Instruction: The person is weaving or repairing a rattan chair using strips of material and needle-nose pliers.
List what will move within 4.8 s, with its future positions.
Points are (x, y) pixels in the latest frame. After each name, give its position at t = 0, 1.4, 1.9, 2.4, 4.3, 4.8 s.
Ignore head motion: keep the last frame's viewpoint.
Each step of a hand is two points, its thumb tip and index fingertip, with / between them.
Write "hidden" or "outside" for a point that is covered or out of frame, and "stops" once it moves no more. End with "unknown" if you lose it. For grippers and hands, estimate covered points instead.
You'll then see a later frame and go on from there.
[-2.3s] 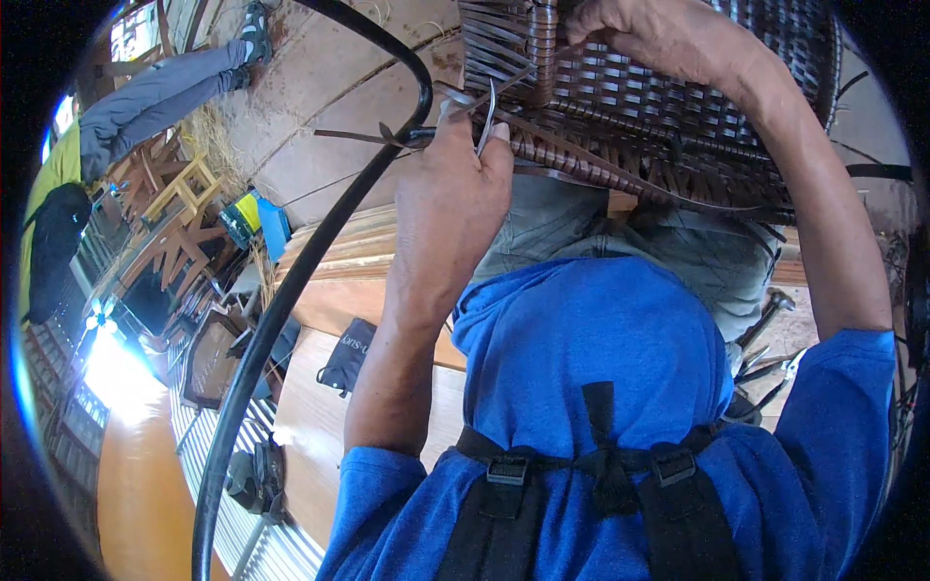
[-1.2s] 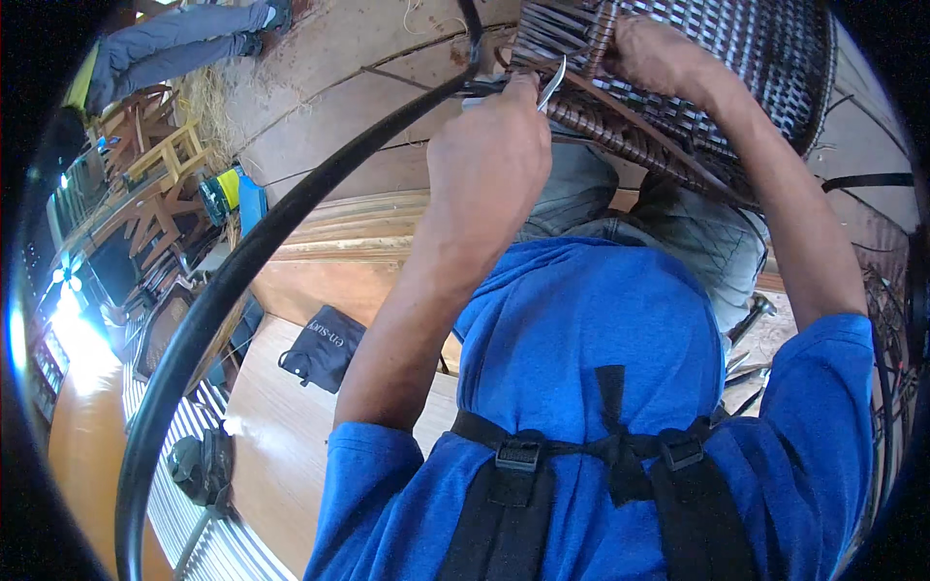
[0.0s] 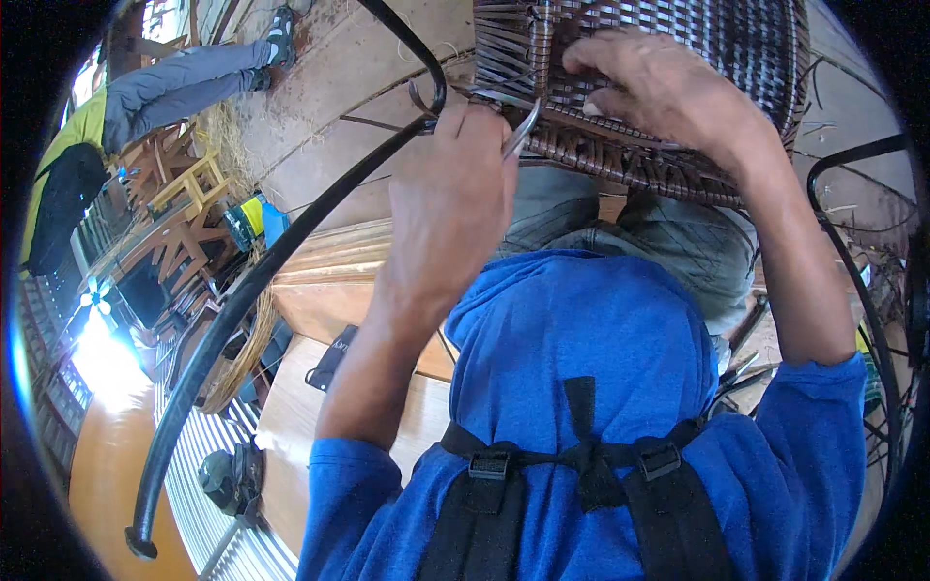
brown woven rattan chair with black metal frame: (661, 36) (661, 43) (662, 46) (660, 53) (642, 11) (642, 11)
metal needle-nose pliers: (522, 131) hidden (241, 332) (294, 242) (554, 269) (542, 220)
long brown rattan strip: (487, 99) (374, 323) (602, 91) (611, 46) (531, 192) (585, 348)
left hand: (497, 145)/(494, 140) outside/(180, 576) (181, 303)/(179, 266) (304, 192)/(330, 201) (563, 278)/(560, 251) (566, 234)/(556, 191)
right hand: (598, 93)/(578, 53) (518, 165)/(494, 121) (615, 65)/(585, 97) (622, 111)/(607, 146) unknown

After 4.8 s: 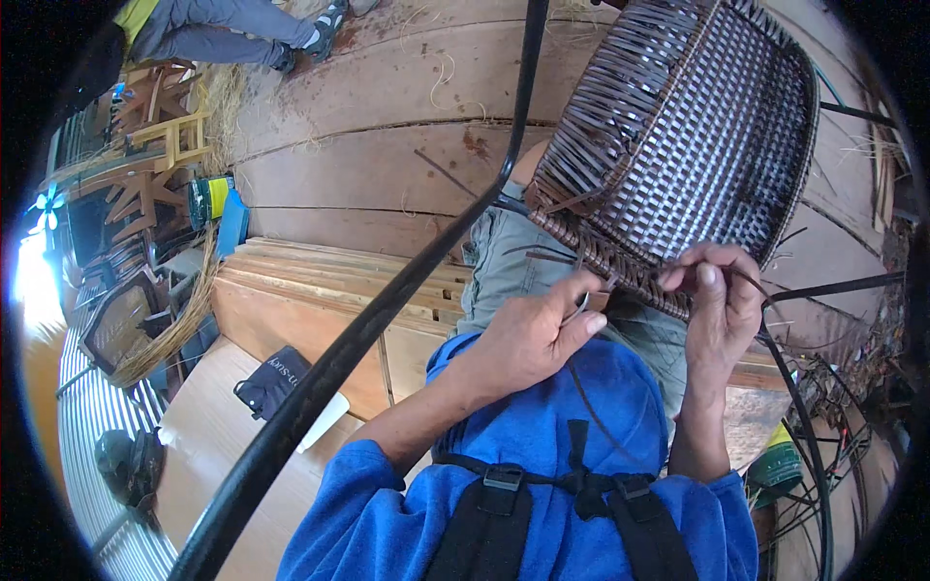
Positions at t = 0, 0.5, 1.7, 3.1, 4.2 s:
brown woven rattan chair with black metal frame: (690, 153) (690, 153) (686, 162) (697, 161) (695, 201)
metal needle-nose pliers: (577, 306) (585, 298) (542, 389) (486, 374) (474, 349)
long brown rattan strip: (596, 414) (616, 461) (671, 337) (478, 247) (410, 232)
left hand: (598, 323)/(590, 286) (591, 301)/(594, 288) (575, 433)/(580, 362) (539, 378)/(552, 352) (531, 347)/(542, 333)
right hand: (706, 265)/(703, 256) (667, 299)/(664, 290) (583, 200)/(564, 182) (554, 159)/(551, 149) (547, 202)/(529, 201)

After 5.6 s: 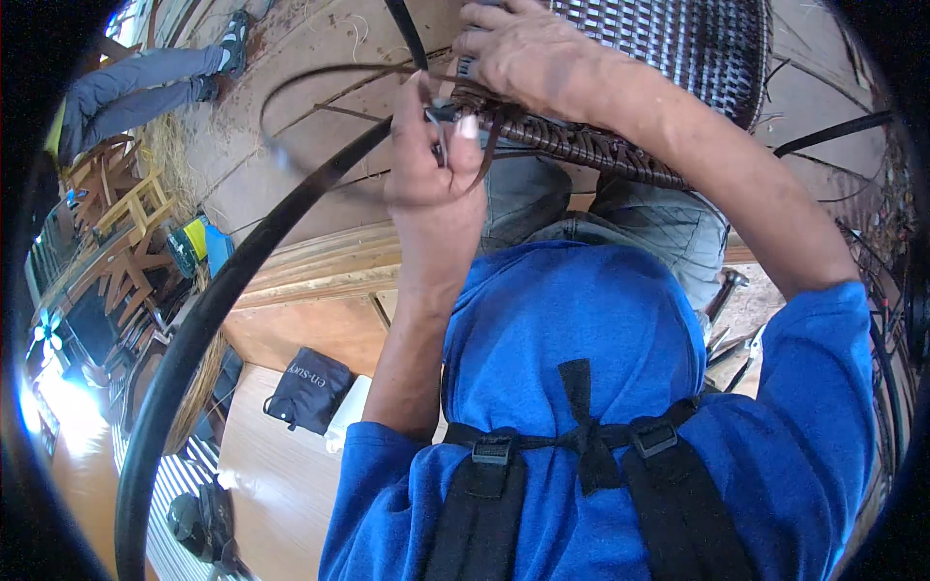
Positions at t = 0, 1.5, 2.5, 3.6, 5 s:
brown woven rattan chair with black metal frame: (647, 51) (633, 64) (631, 58) (637, 54) (643, 68)
metal needle-nose pliers: (437, 138) (433, 167) (436, 110) (478, 93) (473, 43)
long brown rattan strip: (276, 138) (620, 187) (468, 81) (509, 28) (675, 222)
left hand: (453, 122)/(424, 86) (465, 139)/(450, 113) (498, 110)/(481, 105) (515, 112)/(503, 107) (505, 79)/(493, 97)
right hand: (499, 83)/(487, 74) (712, 268)/(725, 271) (506, 132)/(509, 118) (580, 95)/(593, 77) (796, 215)/(762, 216)

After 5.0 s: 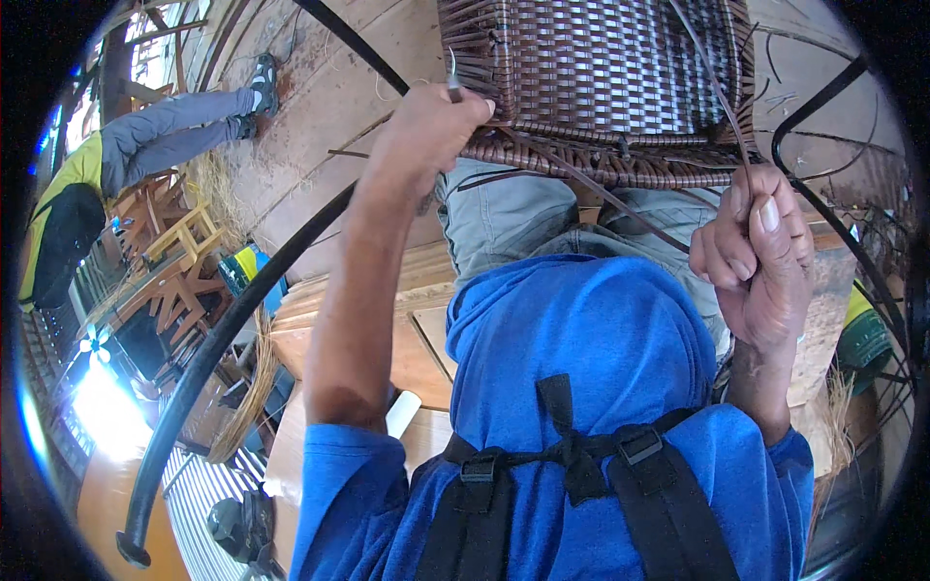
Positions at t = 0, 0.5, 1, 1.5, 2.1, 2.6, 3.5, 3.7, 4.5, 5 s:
brown woven rattan chair with black metal frame: (610, 73) (607, 73) (608, 61) (617, 66) (617, 73) (609, 50) (610, 64) (609, 65) (616, 77) (610, 61)
metal needle-nose pliers: (453, 80) (479, 92) (495, 85) (500, 85) (499, 90) (436, 212) (474, 121) (497, 112) (486, 111) (462, 118)
long brown rattan strip: (639, 221) (706, 252) (593, 146) (551, 60) (586, 61) (573, 56) (542, 108) (541, 114) (532, 48) (551, 68)
left hand: (487, 109)/(482, 126) (475, 114)/(459, 111) (477, 108)/(463, 111) (494, 114)/(473, 116) (512, 132)/(469, 126) (477, 188)/(468, 174) (475, 128)/(472, 111) (483, 138)/(476, 140) (486, 137)/(474, 141) (505, 145)/(497, 146)
right hand: (772, 190)/(737, 200) (871, 282)/(852, 280) (586, 157)/(571, 129) (578, 91)/(573, 131) (608, 96)/(605, 134) (608, 102)/(603, 143) (559, 139)/(567, 128) (569, 137)/(577, 136) (558, 128)/(560, 118) (576, 86)/(581, 86)

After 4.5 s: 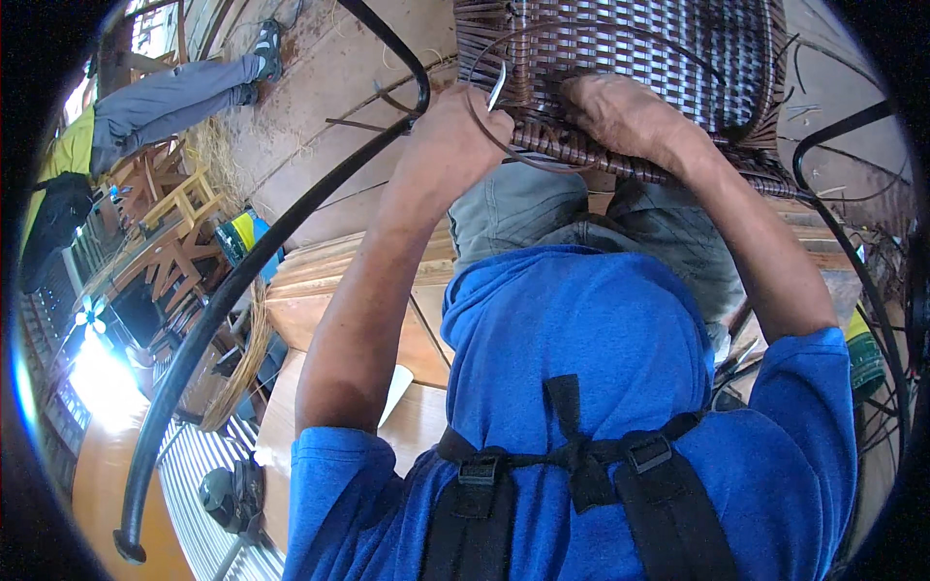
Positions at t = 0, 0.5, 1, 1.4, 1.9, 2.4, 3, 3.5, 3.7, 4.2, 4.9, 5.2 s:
brown woven rattan chair with black metal frame: (639, 65) (635, 49) (637, 31) (621, 12) outside outside (630, 2) outside stops
metal needle-nose pliers: (497, 89) (471, 95) (447, 132) (454, 187) (478, 212) (534, 279) (558, 357) (577, 376) (577, 384) (482, 319) (345, 233) (319, 197)
long brown rattan strip: (552, 26) (572, 50) (627, 73) (510, 132) (540, 158) (605, 271) (678, 220) (680, 231) (670, 327) (690, 348) (647, 328) (575, 321)
left hand: (495, 117)/(482, 119) (515, 127)/(506, 126) (495, 150)/(492, 154) (508, 189)/(500, 179) (524, 229)/(543, 219) (553, 288)/(548, 268) (576, 356)/(568, 336) (590, 372)/(579, 354) (586, 375)/(579, 358) (530, 334)/(535, 310) (313, 202)/(332, 188) (271, 199)/(296, 167)
right hand: (573, 112)/(575, 102) (596, 71)/(601, 71) (648, 146)/(650, 136) (652, 164)/(655, 155) (605, 161)/(604, 176) (748, 269)/(684, 295) (566, 129)/(544, 83) (593, 123)/(571, 70) (584, 65)/(571, 63) (720, 37)/(689, 21) outside outside

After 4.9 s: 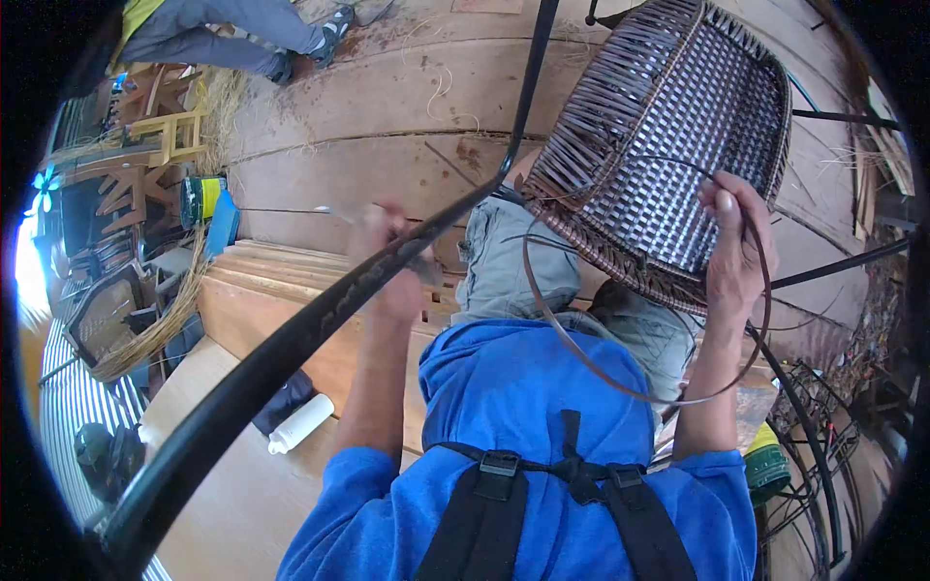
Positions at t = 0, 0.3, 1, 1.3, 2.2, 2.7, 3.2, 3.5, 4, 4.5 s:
brown woven rattan chair with black metal frame: (676, 153) (676, 153) (676, 153) (676, 153) (676, 153) (679, 147) (677, 152) (674, 157) (680, 156) (685, 176)
metal needle-nose pliers: (395, 247) (388, 202) (565, 259) (588, 292) (582, 311) (549, 269) (564, 327) (554, 332) (539, 330) (515, 313)
long brown rattan strip: (632, 392) (590, 377) (522, 422) (640, 389) (612, 417) (580, 435) (546, 398) (521, 416) (526, 412) (512, 239)
left hand: (381, 204)/(402, 201) (342, 177)/(379, 164) (574, 268)/(569, 252) (592, 300)/(596, 275) (574, 317)/(584, 283) (541, 267)/(548, 248) (565, 320)/(570, 291) (556, 327)/(563, 295) (545, 310)/(557, 288) (540, 285)/(549, 262)
right hand: (726, 194)/(719, 176) (680, 166)/(677, 155) (620, 215)/(614, 199) (628, 247)/(621, 244) (641, 242)/(636, 239) (606, 187)/(586, 154) (587, 245)/(568, 210) (582, 263)/(569, 228) (571, 192)/(576, 186) (549, 151)/(564, 149)

